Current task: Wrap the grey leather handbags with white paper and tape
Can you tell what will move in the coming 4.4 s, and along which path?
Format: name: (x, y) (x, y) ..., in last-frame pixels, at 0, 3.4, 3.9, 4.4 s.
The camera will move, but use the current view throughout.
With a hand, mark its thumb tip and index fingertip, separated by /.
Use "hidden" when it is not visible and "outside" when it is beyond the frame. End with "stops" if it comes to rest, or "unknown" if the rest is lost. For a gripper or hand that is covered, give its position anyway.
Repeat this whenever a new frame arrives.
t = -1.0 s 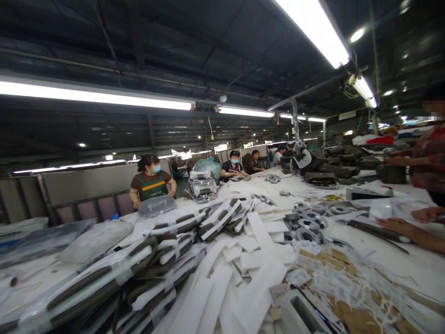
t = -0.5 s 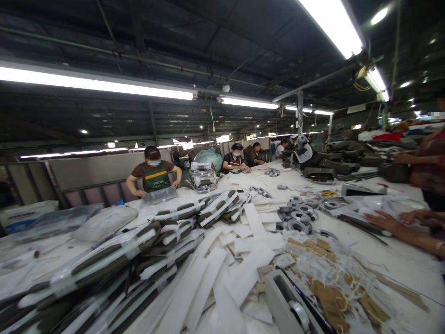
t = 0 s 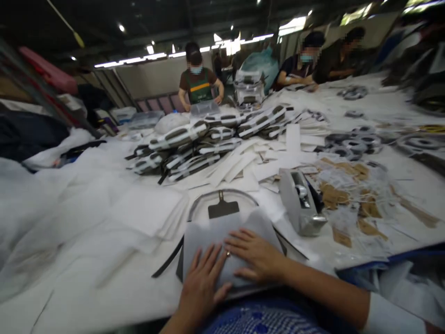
grey leather handbag: (229, 241) (233, 207) (231, 222) (229, 241)

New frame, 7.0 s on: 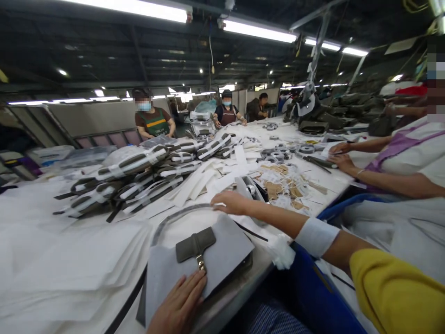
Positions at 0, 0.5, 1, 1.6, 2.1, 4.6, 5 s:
grey leather handbag: (197, 264) (203, 262) (203, 256) (205, 255) (203, 262) (207, 241) (205, 248)
thin white wrapping sheet: (197, 267) (205, 264) (191, 265) (193, 265) (190, 265) (213, 241) (205, 250)
white rectangular foam pad: hidden (219, 173) (205, 257) (205, 262) (206, 268) (217, 242) (214, 247)
right hand: (215, 209)/(212, 207) (225, 181)/(224, 179) (205, 277)/(204, 266) (201, 283)/(189, 271) (203, 288)/(189, 276) unknown

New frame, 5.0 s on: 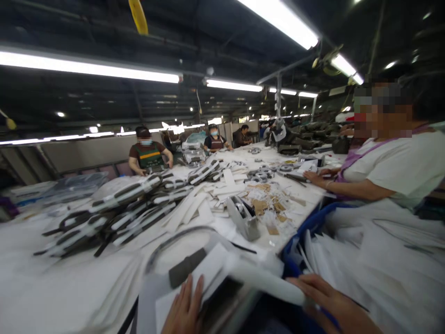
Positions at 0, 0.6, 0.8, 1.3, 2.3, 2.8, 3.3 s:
grey leather handbag: (198, 271) (193, 284) (192, 283) (194, 281) (194, 283) (187, 280) (181, 268)
thin white wrapping sheet: (199, 272) (181, 292) (180, 292) (182, 289) (183, 289) (178, 284) (167, 274)
white rectangular foam pad: (207, 268) (198, 277) (197, 277) (197, 280) (194, 286) (184, 277) (174, 268)
narrow white paper band: hidden (224, 292) (224, 290) (225, 286) (242, 269) (232, 259) (234, 238)

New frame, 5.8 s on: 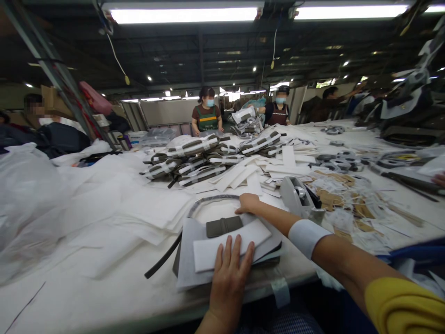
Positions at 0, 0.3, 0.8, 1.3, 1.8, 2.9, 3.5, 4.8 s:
thin white wrapping sheet: (216, 250) (216, 250) (217, 251) (218, 248) (219, 246) stops
narrow white paper band: hidden (278, 282) (275, 276) (256, 230) (263, 246) (275, 249) (277, 278) (273, 264)
left hand: (243, 263)/(253, 245) (243, 262)/(253, 245) (237, 260)/(252, 244) (239, 259)/(251, 241) (240, 258)/(254, 239) (245, 262)/(264, 244) stops

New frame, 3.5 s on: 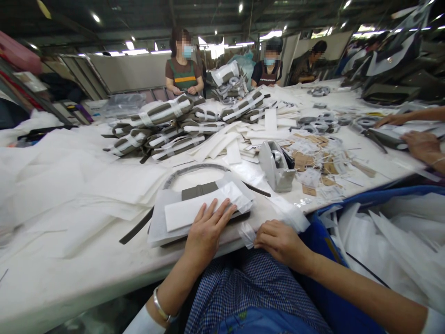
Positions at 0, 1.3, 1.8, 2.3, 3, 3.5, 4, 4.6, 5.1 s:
narrow white paper band: (246, 232) (243, 222) (242, 213) (242, 211) (243, 230) (247, 236) (235, 201) stops
left hand: (216, 224)/(235, 206) (218, 228)/(235, 207) (229, 215)/(236, 203) (225, 214)/(237, 203) (231, 215)/(236, 203) (231, 215)/(237, 203) (230, 216)/(234, 209) (230, 215)/(234, 205) (226, 215)/(231, 203)
right hand: (258, 241)/(257, 244) (250, 223)/(238, 221) (248, 222)/(239, 222) (251, 236)/(244, 225) (258, 236)/(246, 238) (264, 241)/(251, 243) (234, 196)/(235, 196) (230, 199)/(233, 195) (269, 165)/(267, 163)

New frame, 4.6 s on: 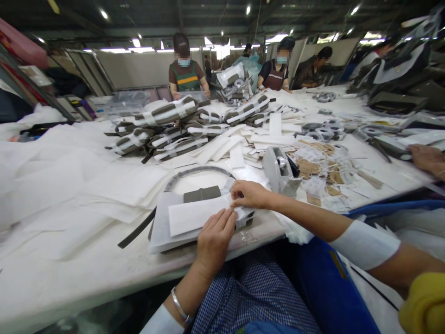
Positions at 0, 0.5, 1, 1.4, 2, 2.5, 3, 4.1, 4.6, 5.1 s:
piece of clear tape: hidden hidden (286, 166) (296, 158) (304, 198) (292, 218) (231, 207) stops
right hand: (233, 205)/(236, 201) (275, 173)/(273, 170) (280, 161)/(283, 166) (300, 154)/(297, 159) (302, 195)/(302, 198) (297, 223)/(291, 222) (240, 215)/(241, 211) (233, 217)/(232, 205) (234, 219)/(225, 206) (231, 214)/(222, 205)

